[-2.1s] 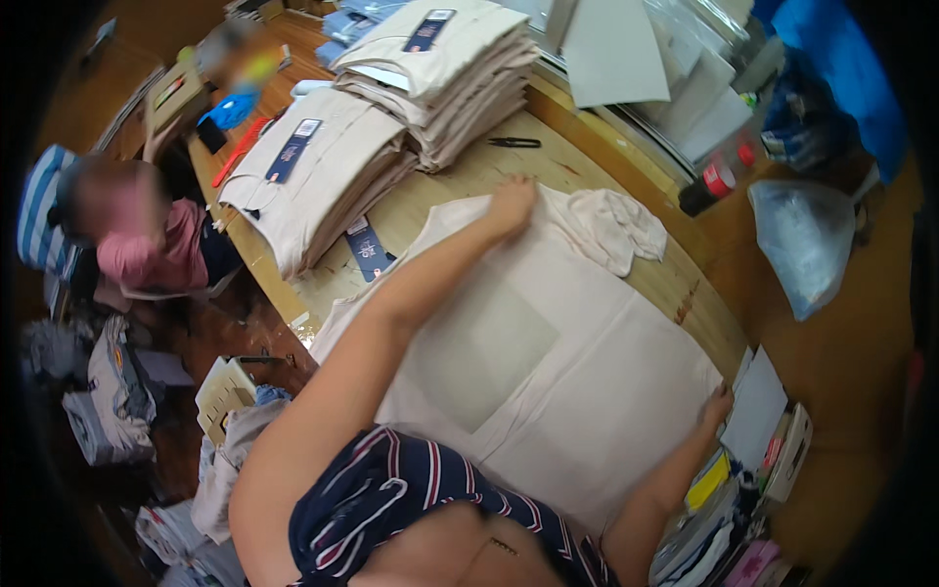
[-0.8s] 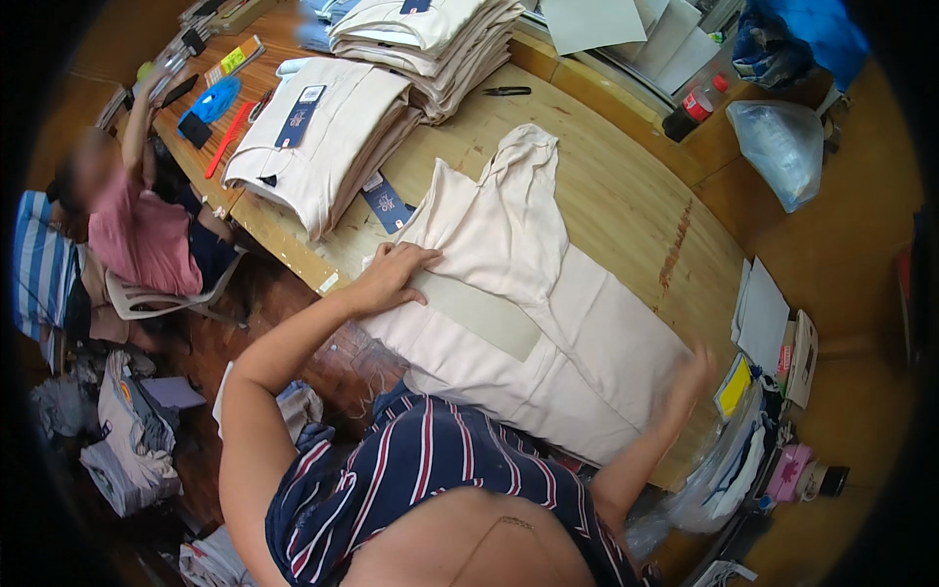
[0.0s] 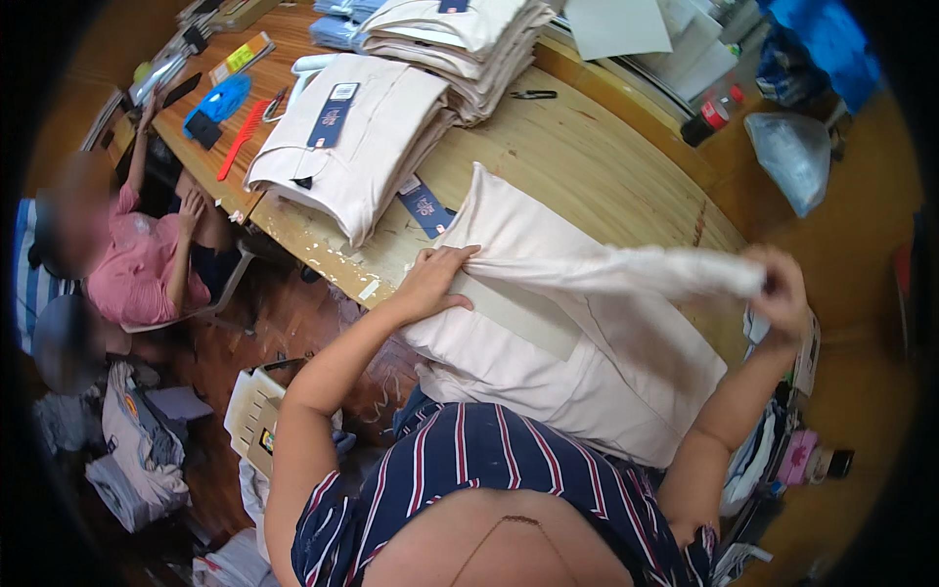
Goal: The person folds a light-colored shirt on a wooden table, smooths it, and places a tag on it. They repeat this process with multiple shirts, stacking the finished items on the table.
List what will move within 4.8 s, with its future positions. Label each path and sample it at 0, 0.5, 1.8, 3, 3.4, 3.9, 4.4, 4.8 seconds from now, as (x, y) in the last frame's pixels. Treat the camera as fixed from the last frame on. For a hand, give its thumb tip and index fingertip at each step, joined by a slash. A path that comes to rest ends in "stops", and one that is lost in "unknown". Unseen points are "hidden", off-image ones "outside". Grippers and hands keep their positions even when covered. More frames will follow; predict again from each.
cream long-sleeved shirt with navy tag: (550, 330) (575, 334) (566, 358) (585, 313) (581, 314) (560, 299) (564, 301) (590, 310)
left hand: (460, 308)/(464, 248) (453, 270)/(483, 217) (368, 367)/(378, 344) (592, 330)/(613, 311) (574, 322)/(597, 299) (449, 285)/(456, 264) (426, 279)/(435, 249) (427, 270)/(447, 242)
right hand: (719, 283)/(716, 251) (677, 365)/(693, 344) (652, 487)/(659, 475) (702, 361)/(718, 354) (693, 355)/(697, 345) (629, 162)/(629, 159) (624, 138)/(627, 123) (686, 365)/(682, 359)

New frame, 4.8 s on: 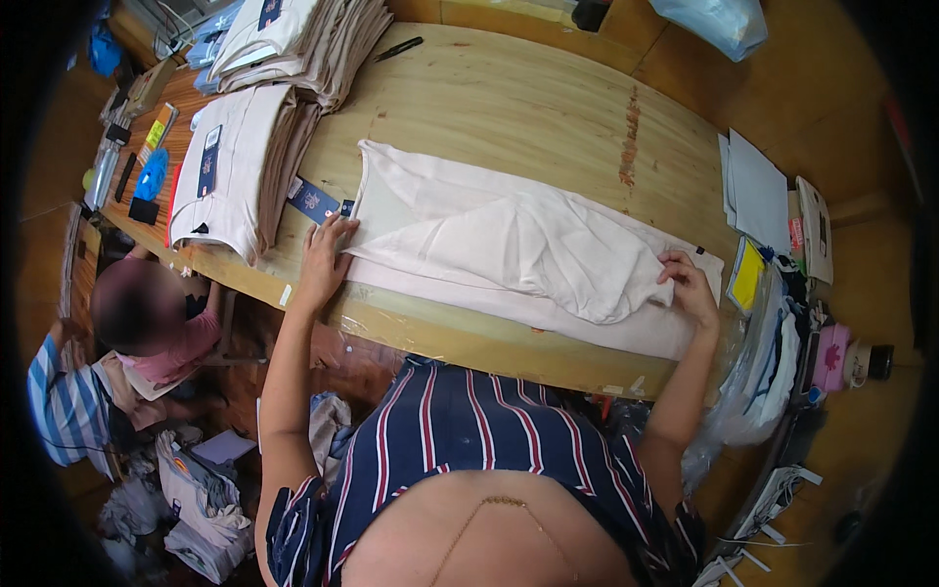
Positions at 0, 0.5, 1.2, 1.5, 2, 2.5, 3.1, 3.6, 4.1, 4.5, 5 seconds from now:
cream long-sleeved shirt with navy tag: (521, 249) (536, 254) (500, 251) (455, 242) (445, 235) (430, 225) (462, 277) (486, 278) (485, 275) stops
left hand: (345, 253)/(351, 222) (459, 247)/(468, 209) (573, 262)/(580, 234) (526, 205)/(510, 180) (576, 351)/(593, 297) (565, 306)/(579, 280) (391, 301)/(387, 284) (401, 235)/(399, 221) (398, 201)/(399, 207) (410, 205)/(399, 211) (417, 208)/(400, 194)
right hand: (672, 288)/(663, 283) (688, 329)/(709, 330) (658, 306)/(672, 297) (522, 296)/(513, 272) (580, 258)/(576, 228) (616, 240)/(595, 221) (468, 180)/(470, 177) (535, 198)/(531, 195) (541, 174)/(534, 170) (528, 180)/(535, 178) (516, 178)/(532, 160)

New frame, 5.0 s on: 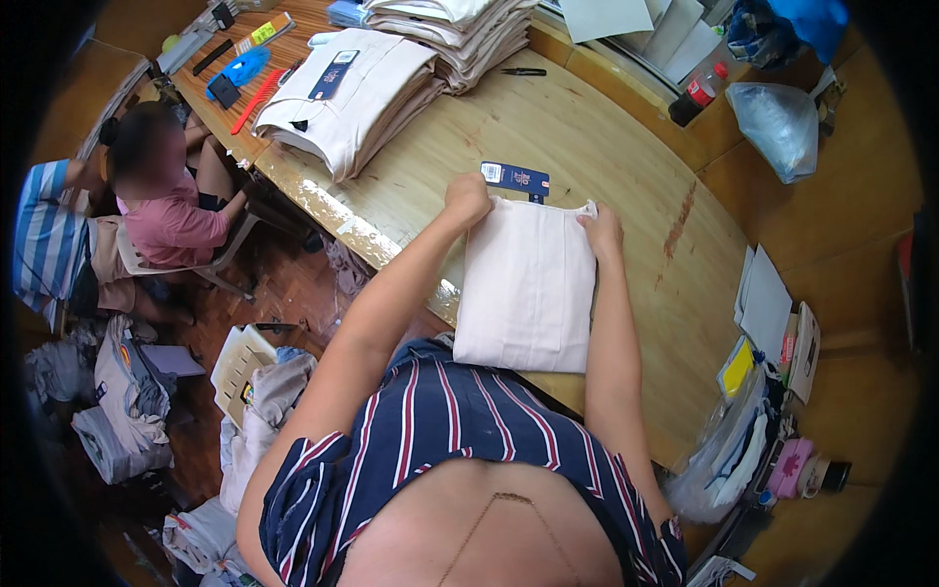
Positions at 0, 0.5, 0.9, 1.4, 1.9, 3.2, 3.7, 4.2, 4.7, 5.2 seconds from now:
cream long-sleeved shirt with navy tag: (527, 285) (603, 193) (554, 259) (567, 262) (551, 265) (369, 85) (373, 97) stops
cream long-sleeved shirt with navy tag: hidden hidden hidden hidden hidden hidden outside (486, 584) outside outside
left hand: (492, 207)/(481, 190) (508, 177)/(521, 160) (470, 308)/(479, 290) (535, 236)/(518, 196) (496, 276)/(456, 238) (385, 70)/(396, 52) (495, 58)/(516, 45) (668, 357)/(699, 338) (608, 445)/(638, 441) (545, 552)/(575, 572)
right hand: (579, 218)/(596, 209) (656, 248)/(663, 229) (605, 349)/(595, 338) (581, 306)/(576, 288) (593, 290)/(585, 279) (401, 163)/(438, 153) (446, 575)/(450, 583) (387, 583)/(376, 578) outside (527, 577)/(530, 579)

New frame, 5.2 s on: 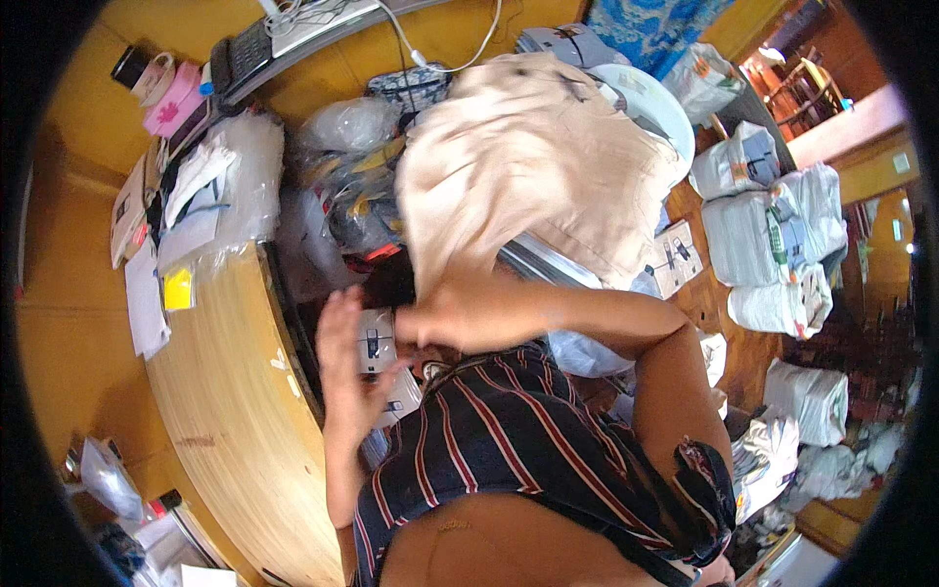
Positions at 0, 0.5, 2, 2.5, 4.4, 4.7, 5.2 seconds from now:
cream long-sleeved shirt with navy tag: (506, 176) (366, 363) (264, 492) (286, 479) (274, 492) stops
left hand: (390, 354)/(364, 307) (341, 471)/(338, 472) (261, 572)/(254, 577) (324, 550)/(319, 555) (349, 546)/(347, 550) (345, 537)/(345, 544) (346, 532)/(344, 541)
right hand: (434, 320)/(433, 313) (410, 323)/(387, 321) (185, 371)/(161, 363) (228, 395)/(223, 384) (330, 515)/(324, 517) stops

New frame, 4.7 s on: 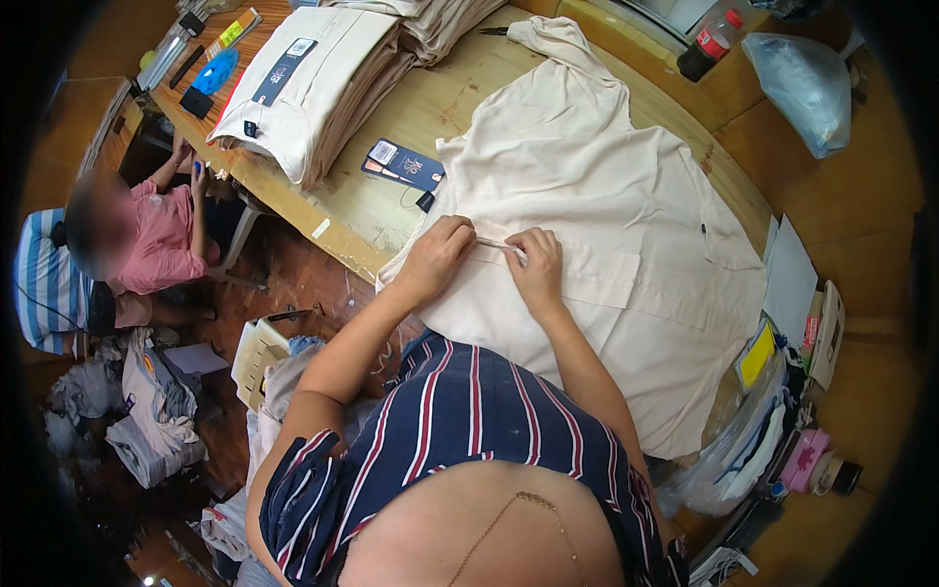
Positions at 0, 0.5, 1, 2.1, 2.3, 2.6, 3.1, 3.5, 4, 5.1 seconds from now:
cream long-sleeved shirt with navy tag: (590, 249) (587, 252) (587, 252) (583, 242) (584, 243) (585, 242) (586, 242) (586, 247) (536, 216) (570, 252)
black thread snips: (493, 31) (493, 31) (493, 31) (493, 31) (493, 31) (493, 31) (493, 31) (493, 31) (493, 31) (535, 268)
left hand: (474, 247)/(469, 238) (477, 256)/(472, 241) (480, 247)/(475, 240) (461, 251)/(460, 235) (469, 280)/(468, 270) (485, 264)/(481, 255) (453, 256)/(457, 245) (412, 237)/(410, 238) (501, 286)/(495, 259) (480, 277)/(477, 261)
right hand: (506, 252)/(511, 244) (506, 252)/(511, 245) (506, 252)/(510, 244) (507, 251)/(510, 243) (508, 250)/(510, 241) (510, 252)/(509, 242) (508, 254)/(507, 243) (511, 258)/(507, 246) (521, 71)/(505, 55) (528, 274)/(524, 260)

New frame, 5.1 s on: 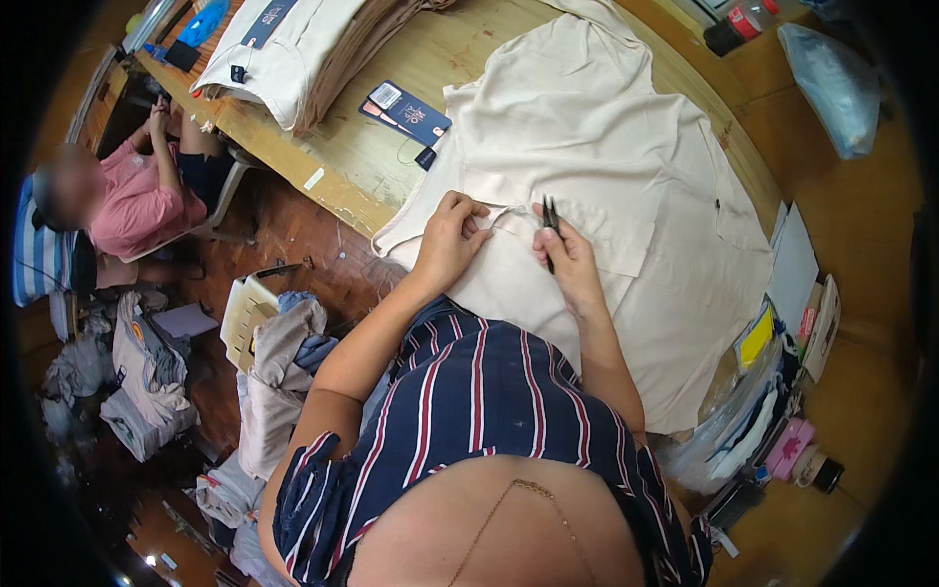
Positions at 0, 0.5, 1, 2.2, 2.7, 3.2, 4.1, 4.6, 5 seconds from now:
cream long-sleeved shirt with navy tag: (584, 213) (588, 215) (594, 214) (580, 219) (657, 206) hidden (601, 224) (588, 213) (586, 201)
black thread snips: (550, 227) (513, 236) (518, 233) (718, 388) stops
left hand: (486, 233)/(484, 215) (482, 229)/(481, 224) (478, 236)/(476, 229) (470, 83)/(444, 68) outside unknown
right hand: (538, 233)/(535, 217) (515, 246)/(517, 222) (524, 241)/(524, 217) (711, 262)/(728, 252) (884, 300)/(885, 289) (854, 454)/(865, 439) (674, 393)/(694, 380) (698, 319)/(717, 309) (718, 245)/(736, 237)

